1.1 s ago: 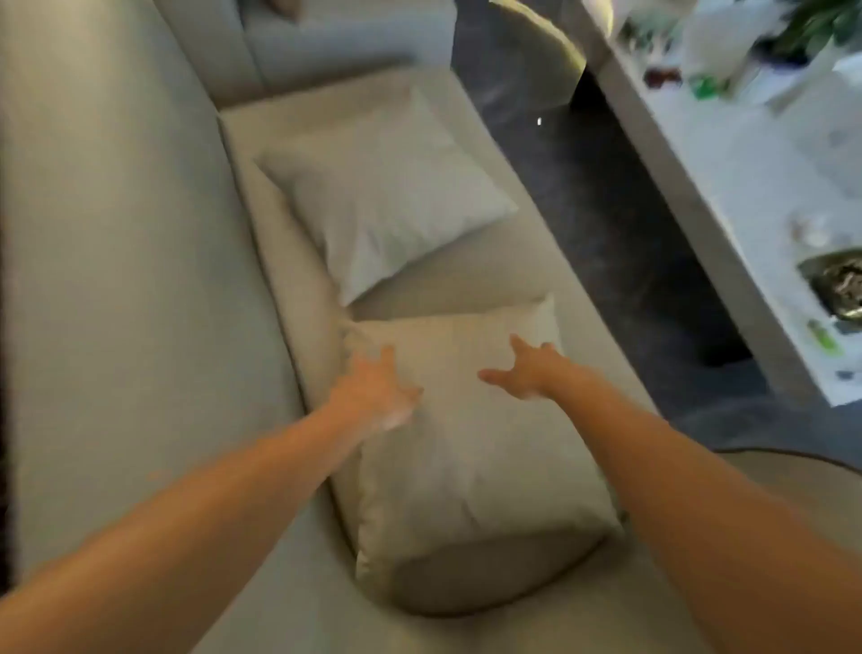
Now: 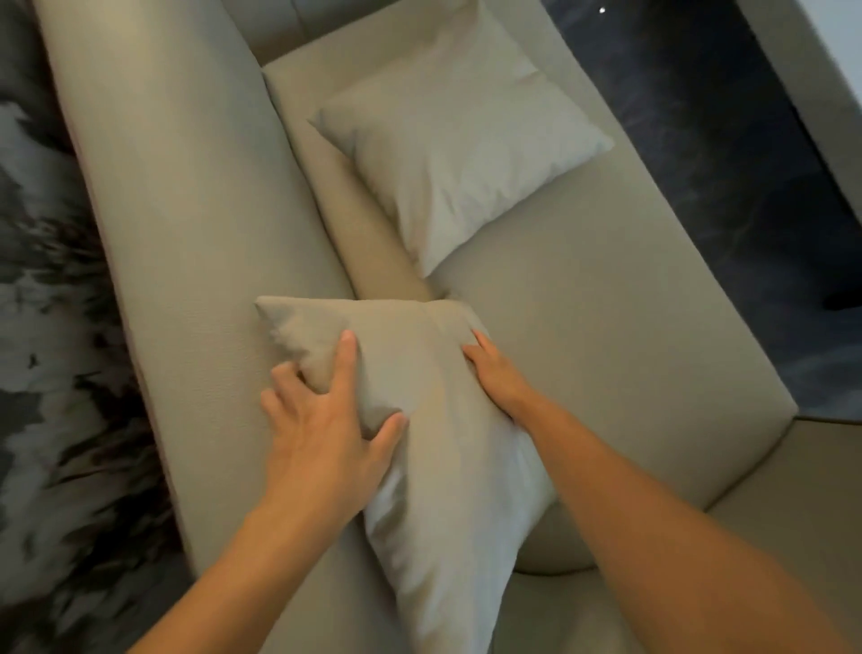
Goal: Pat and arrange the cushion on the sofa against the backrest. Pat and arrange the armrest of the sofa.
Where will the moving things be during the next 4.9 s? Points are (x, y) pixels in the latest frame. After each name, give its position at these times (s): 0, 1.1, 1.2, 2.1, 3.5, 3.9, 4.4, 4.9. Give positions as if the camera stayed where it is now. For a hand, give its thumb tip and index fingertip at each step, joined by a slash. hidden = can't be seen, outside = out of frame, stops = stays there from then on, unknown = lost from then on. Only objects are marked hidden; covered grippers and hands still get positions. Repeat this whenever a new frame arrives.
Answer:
light grey square cushion: (438, 445) (364, 230) stops
light grey square cushion: (458, 135) (444, 147) (421, 127) (311, 98) stops
beige curved sofa: (539, 297) (539, 297) (539, 297) (539, 297) (539, 297) (570, 442) (523, 349) (480, 281)
left hand: (404, 409)/(347, 329) (421, 166)/(387, 116) (397, 136)/(375, 83) (231, 280)/(200, 225) outside outside outside (271, 611)/(230, 558)
right hand: (463, 346)/(470, 330) (481, 143)/(522, 114) (467, 128)/(505, 114) (432, 313)/(428, 319) outside outside outside outside/(395, 568)

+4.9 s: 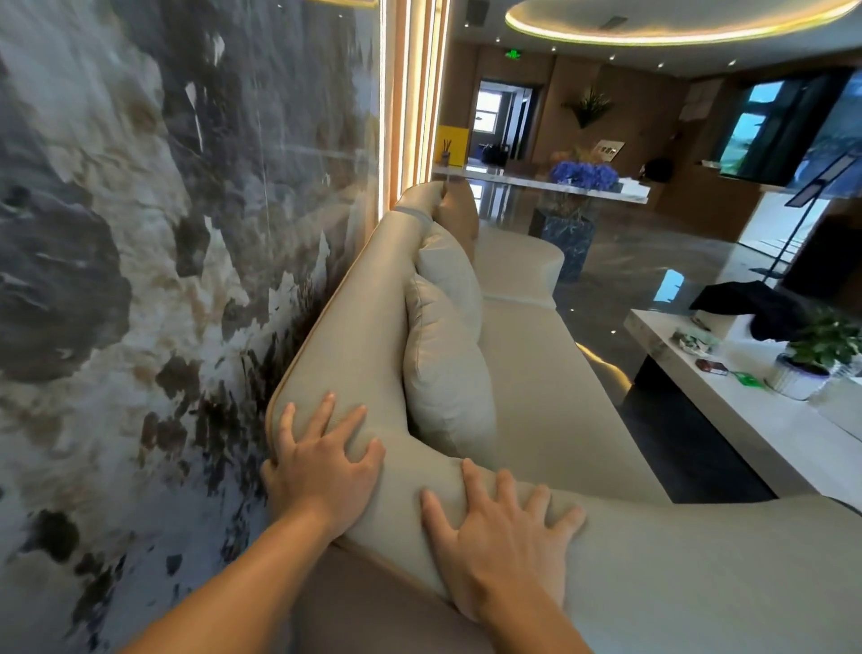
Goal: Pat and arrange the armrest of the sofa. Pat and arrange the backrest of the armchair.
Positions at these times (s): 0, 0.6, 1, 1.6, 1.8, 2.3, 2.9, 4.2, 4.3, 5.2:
beige curved sofa: (525, 411) (516, 403) (541, 423) stops
left hand: (377, 438)/(361, 404) (360, 412)/(350, 386) (461, 519)/(429, 520) unknown
right hand: (431, 489)/(473, 448) (408, 465)/(453, 435) (572, 587)/(574, 570) unknown

